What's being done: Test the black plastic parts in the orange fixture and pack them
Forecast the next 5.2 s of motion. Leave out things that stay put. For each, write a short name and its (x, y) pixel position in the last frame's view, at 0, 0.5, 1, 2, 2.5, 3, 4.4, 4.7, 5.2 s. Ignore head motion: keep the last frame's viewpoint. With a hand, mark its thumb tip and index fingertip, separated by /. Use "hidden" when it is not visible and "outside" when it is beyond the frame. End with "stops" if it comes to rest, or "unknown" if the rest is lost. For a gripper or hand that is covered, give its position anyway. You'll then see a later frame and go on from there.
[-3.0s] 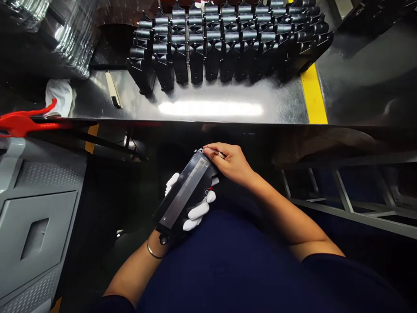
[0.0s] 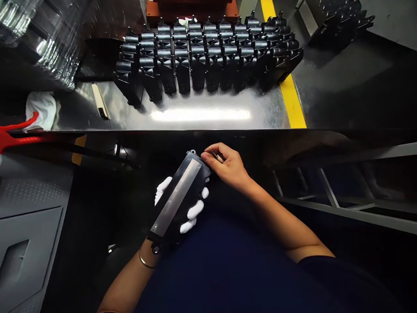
black plastic part: hidden (183, 197) (180, 208) (174, 232) (185, 210) (180, 209) (181, 196) (188, 208) (185, 205)
slim metal trimming knife: (217, 157) (221, 144) (207, 171) (233, 167) hidden hidden (230, 182) (233, 181) (229, 188)
right hand: (203, 153)/(206, 155) (204, 147)/(211, 149) (188, 177)/(203, 178) (217, 189)/(215, 186) (206, 167)/(207, 177) (206, 171)/(205, 177) (215, 188)/(218, 194) (211, 187)/(219, 194) (212, 211)/(229, 204)

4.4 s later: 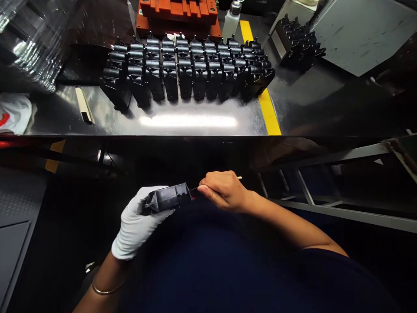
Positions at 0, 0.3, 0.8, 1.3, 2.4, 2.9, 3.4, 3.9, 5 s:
black plastic part: (168, 199) (174, 211) (172, 208) (173, 206) (154, 180) (165, 188) (164, 190) (163, 192) (160, 195)
slim metal trimming knife: (215, 183) (218, 182) (214, 189) (208, 183) (190, 183) (198, 178) (198, 178) (197, 187) (208, 195)
left hand: (173, 207)/(164, 191) (170, 214)/(168, 199) (171, 215)/(169, 194) (168, 210)/(172, 195) (157, 182)/(156, 172) (162, 187)/(165, 176) (163, 191)/(170, 179) (160, 191)/(164, 180) (164, 199)/(165, 192)
right hand: (201, 189)/(204, 196) (197, 189)/(205, 196) (197, 211)/(215, 205) (184, 226)/(199, 199) (182, 178)/(180, 180) (189, 178)/(186, 179) (192, 176)/(192, 177) (189, 191)/(187, 189) (186, 231)/(205, 211)

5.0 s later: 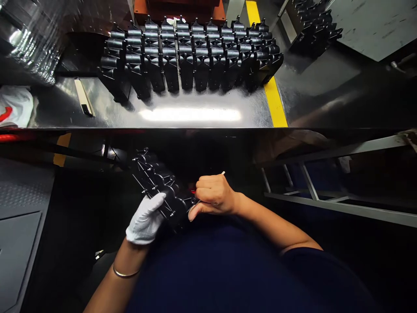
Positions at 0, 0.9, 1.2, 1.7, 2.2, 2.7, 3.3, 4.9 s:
black plastic part: (162, 187) (172, 196) (177, 190) (157, 182) (156, 181) (152, 182) (158, 189) hidden
slim metal trimming knife: (210, 188) (221, 158) (225, 166) (206, 169) (203, 168) (197, 179) (201, 184) (195, 186)
left hand: (165, 192)/(167, 184) (170, 182)/(193, 186) (154, 190)/(165, 188) (163, 185)/(165, 169) (158, 184)/(158, 166) (160, 188)/(160, 170) (168, 207)/(169, 191) unknown
right hand: (187, 222)/(206, 204) (201, 170)/(203, 154) (206, 179)/(202, 160) (190, 172)/(190, 176) (189, 167)/(191, 172) (183, 179)/(186, 182) (183, 226)/(201, 200) (195, 186)/(201, 195)

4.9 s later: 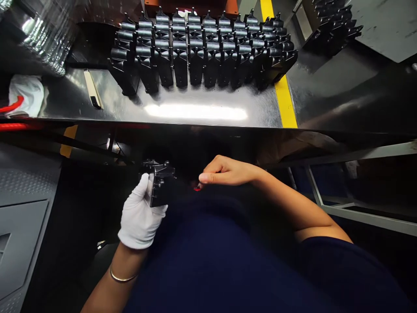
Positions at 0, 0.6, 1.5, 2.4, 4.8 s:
black plastic part: hidden (161, 180) (165, 184) (164, 185) (143, 182)
slim metal trimming knife: (201, 183) (205, 181) (211, 177) (203, 165) (200, 171)
right hand: (201, 183)/(206, 192) (187, 172)/(186, 181) (196, 183)/(189, 182) (197, 168)/(194, 165) (195, 173)/(192, 171)

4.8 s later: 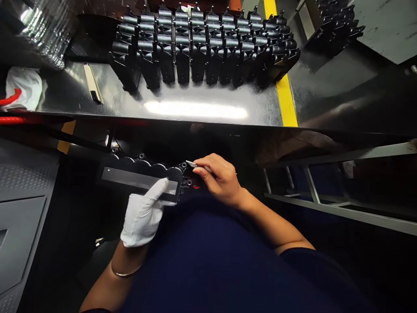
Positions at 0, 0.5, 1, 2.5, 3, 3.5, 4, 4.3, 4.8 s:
black plastic part: (143, 178) (136, 179) (148, 175) (160, 173) (181, 173) (180, 201) (186, 211) (187, 215) (183, 199)
slim metal trimming knife: (201, 167) (214, 177) (225, 174) (223, 173) (206, 173) (208, 180) (210, 188) (204, 174) (207, 185)
left hand: (168, 189)/(165, 179) (174, 189)/(169, 180) (171, 182)/(172, 175) (164, 174)/(168, 168) (168, 171)/(168, 175) (180, 180)/(176, 189) (189, 187)/(183, 199) (190, 190)/(182, 200) (175, 182)/(173, 188)
right hand: (195, 169)/(192, 168) (189, 174)/(191, 181) (200, 198)/(211, 197) (201, 196)/(200, 183) (184, 185)/(183, 161) (199, 178)/(190, 176) (198, 193)/(195, 196) (194, 176)/(194, 176) (194, 182)/(194, 190)

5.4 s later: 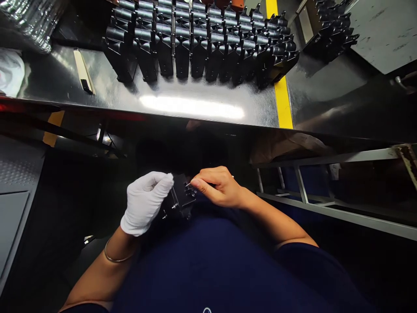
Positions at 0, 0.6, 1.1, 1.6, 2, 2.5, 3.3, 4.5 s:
black plastic part: (180, 197) (179, 196) (182, 195) (183, 197) (184, 204) (183, 194) (174, 183) (172, 183)
slim metal trimming knife: (208, 181) (210, 181) (210, 180) (211, 181) (212, 185) (214, 181) (206, 173) (212, 175)
left hand: (174, 176)/(170, 185) (173, 174)/(171, 183) (175, 173)/(173, 183) (176, 175)/(173, 185) (179, 182)/(176, 190) (175, 174)/(172, 183) (169, 153)/(168, 173) (163, 154)/(167, 174)
right hand: (193, 183)/(194, 192) (196, 184)/(199, 194) (196, 183)/(199, 192) (197, 186)/(204, 196) (197, 224)/(209, 201) (190, 207)/(212, 195) (199, 171)/(198, 179) (192, 177)/(192, 182)

